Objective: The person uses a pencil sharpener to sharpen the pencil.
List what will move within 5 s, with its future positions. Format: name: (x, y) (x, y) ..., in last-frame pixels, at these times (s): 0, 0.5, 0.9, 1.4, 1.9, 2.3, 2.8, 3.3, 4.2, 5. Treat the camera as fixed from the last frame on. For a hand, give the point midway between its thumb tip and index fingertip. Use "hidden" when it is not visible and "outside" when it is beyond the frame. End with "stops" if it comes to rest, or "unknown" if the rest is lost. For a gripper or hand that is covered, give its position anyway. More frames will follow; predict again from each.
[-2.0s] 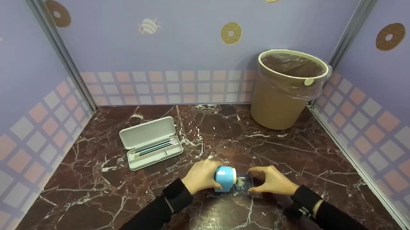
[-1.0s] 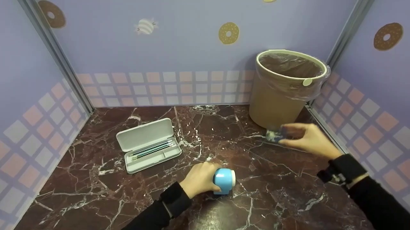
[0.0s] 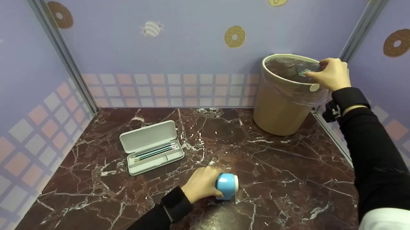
clear plastic shavings drawer: (307, 70) (299, 72) hidden hidden hidden hidden hidden (305, 70) (301, 72) (261, 147)
right hand: (308, 67) (301, 73) (293, 65) (286, 70) (288, 70) (288, 72) (297, 67) (303, 68) (299, 71) (263, 146)

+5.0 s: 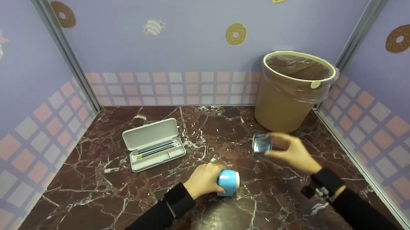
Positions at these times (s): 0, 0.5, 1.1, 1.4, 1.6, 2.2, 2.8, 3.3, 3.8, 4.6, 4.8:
clear plastic shavings drawer: (262, 144) (249, 182) (242, 186) (242, 186) (242, 186) (240, 187) hidden hidden hidden hidden hidden
right hand: (264, 143) (251, 177) (242, 181) (241, 180) (241, 181) (238, 182) (230, 183) stops

